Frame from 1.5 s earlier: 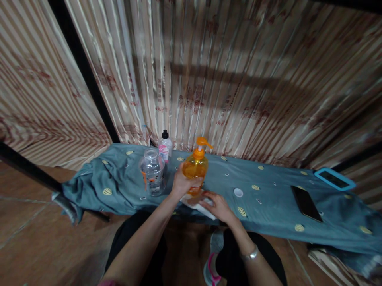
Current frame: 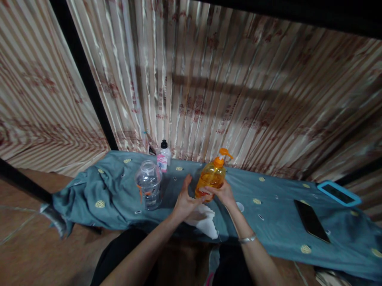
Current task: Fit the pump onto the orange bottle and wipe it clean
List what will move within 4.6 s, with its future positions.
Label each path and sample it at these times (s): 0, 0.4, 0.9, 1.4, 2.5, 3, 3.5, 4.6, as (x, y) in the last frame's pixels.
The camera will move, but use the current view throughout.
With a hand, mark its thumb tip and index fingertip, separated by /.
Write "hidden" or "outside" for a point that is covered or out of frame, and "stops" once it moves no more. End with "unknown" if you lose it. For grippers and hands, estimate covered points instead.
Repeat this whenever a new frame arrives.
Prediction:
orange pump bottle: (211, 178) (219, 166) (221, 165) stops
white paper tissue: (204, 222) (204, 222) (204, 222) (204, 222) (194, 200) (192, 205) (187, 203) (204, 215)
small bottle with pink label: (164, 158) (164, 158) (164, 158) (164, 158) (164, 158) (164, 158) (163, 159) (195, 189)
black bottle cap: (164, 144) (164, 144) (164, 144) (164, 144) (164, 144) (164, 144) (163, 146) (201, 175)
left hand: (204, 199)/(190, 176) (200, 201)/(190, 178) (197, 201)/(189, 179) (203, 203)/(197, 183) (191, 212)/(194, 199) (192, 221)/(198, 218) (192, 208)/(197, 199) (199, 201)/(193, 184)
right hand: (205, 185)/(210, 177) (215, 171)/(218, 165) (217, 172)/(219, 164) (219, 185)/(223, 180) (194, 220)/(189, 205) (189, 195)/(191, 184) (161, 157)/(164, 155) (196, 181)/(204, 171)

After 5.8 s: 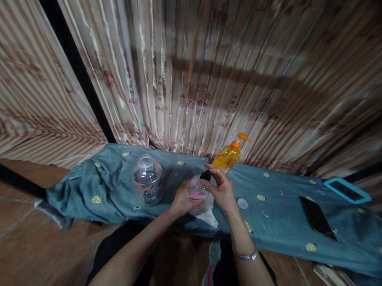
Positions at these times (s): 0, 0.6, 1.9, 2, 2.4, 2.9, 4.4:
black bottle cap: (206, 176) (205, 177) (206, 178) (206, 179) (207, 180) (207, 181) (222, 190)
right hand: (200, 181)/(205, 173) (200, 182)/(203, 169) (202, 184)/(203, 172) (200, 184)/(205, 172) (203, 184)/(203, 172) (202, 184)/(205, 172) (217, 189)/(221, 192)

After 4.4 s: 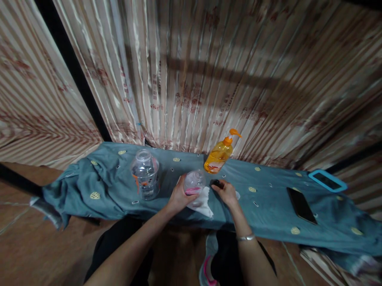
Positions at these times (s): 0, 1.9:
black bottle cap: (216, 184) (217, 191)
left hand: (196, 195)/(190, 176) (156, 187)/(136, 168)
right hand: (211, 183)/(215, 185) (203, 223)/(204, 209)

